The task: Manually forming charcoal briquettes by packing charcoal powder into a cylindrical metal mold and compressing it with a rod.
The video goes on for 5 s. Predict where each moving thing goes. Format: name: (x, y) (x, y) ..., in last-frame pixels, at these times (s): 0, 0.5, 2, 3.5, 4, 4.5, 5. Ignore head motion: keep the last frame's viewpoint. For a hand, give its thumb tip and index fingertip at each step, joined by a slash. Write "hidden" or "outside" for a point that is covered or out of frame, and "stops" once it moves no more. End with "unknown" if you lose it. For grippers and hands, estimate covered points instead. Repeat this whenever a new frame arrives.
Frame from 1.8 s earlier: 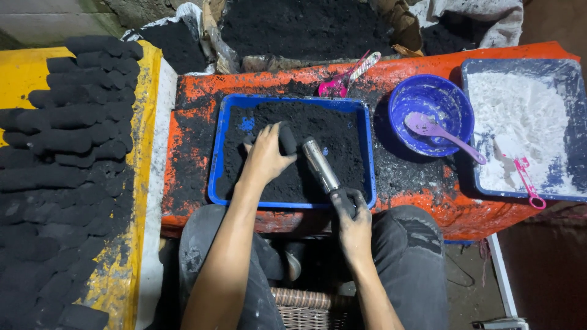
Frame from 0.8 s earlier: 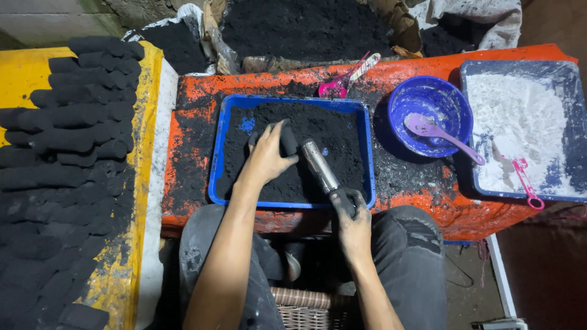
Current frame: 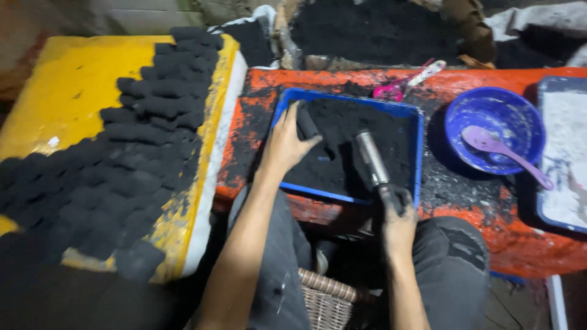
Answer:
black charcoal briquette: (306, 122) (158, 116) (144, 135) (140, 131) stops
cylindrical metal mold: (371, 159) (380, 157) (382, 159) (338, 157) (353, 147) (355, 141) (367, 133)
black tamping rod: (391, 198) (398, 198) (398, 199) (374, 190) (405, 155) (399, 125) (430, 128)
left hand: (319, 138)/(301, 100) (179, 142)/(140, 97) (162, 151)/(109, 127) (329, 135)/(320, 142) (348, 130)/(341, 137) (369, 155)/(354, 125) (352, 129)/(354, 138)
right hand: (383, 188)/(387, 192) (392, 187)/(394, 188) (393, 189)/(392, 192) (375, 202)/(391, 190) (423, 156)/(438, 161) (415, 112)/(433, 109) (464, 117)/(460, 118)

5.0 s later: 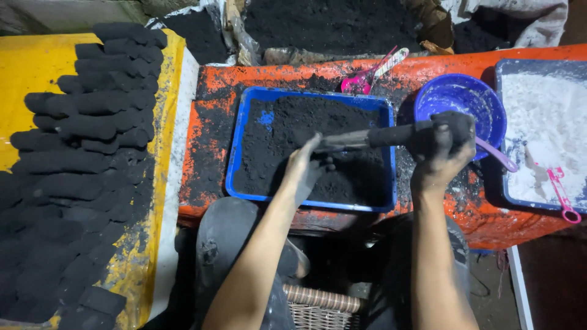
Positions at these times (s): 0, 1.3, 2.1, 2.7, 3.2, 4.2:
cylindrical metal mold: (341, 141) (349, 149) (357, 146) (346, 150) (338, 140) (319, 167)
black tamping rod: (408, 134) (412, 135) (433, 134) (422, 135) (406, 131) (381, 141)
left hand: (324, 136)/(326, 144) (334, 145)/(342, 152) (327, 146)/(314, 137) (340, 146)/(344, 150) (337, 166)/(324, 129) (313, 194)/(312, 184)
right hand: (444, 123)/(437, 121) (448, 116)/(434, 116) (500, 117)/(472, 114) (483, 111)/(454, 114) (462, 109)/(439, 118) (424, 109)/(417, 116)

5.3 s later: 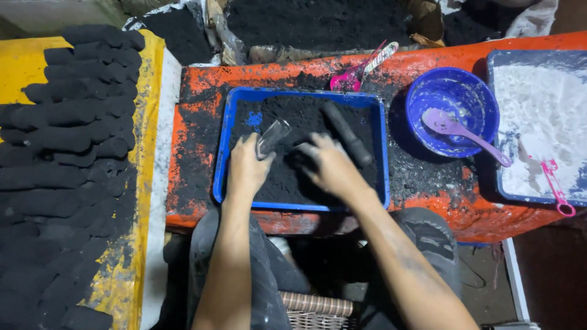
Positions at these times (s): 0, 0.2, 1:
cylindrical metal mold: (271, 138) (256, 131) (283, 135)
left hand: (274, 153)/(262, 143) (262, 148)/(250, 138) (287, 152)/(275, 141)
right hand: (303, 170)/(296, 146) (284, 174)/(275, 161) (302, 132)/(308, 114)

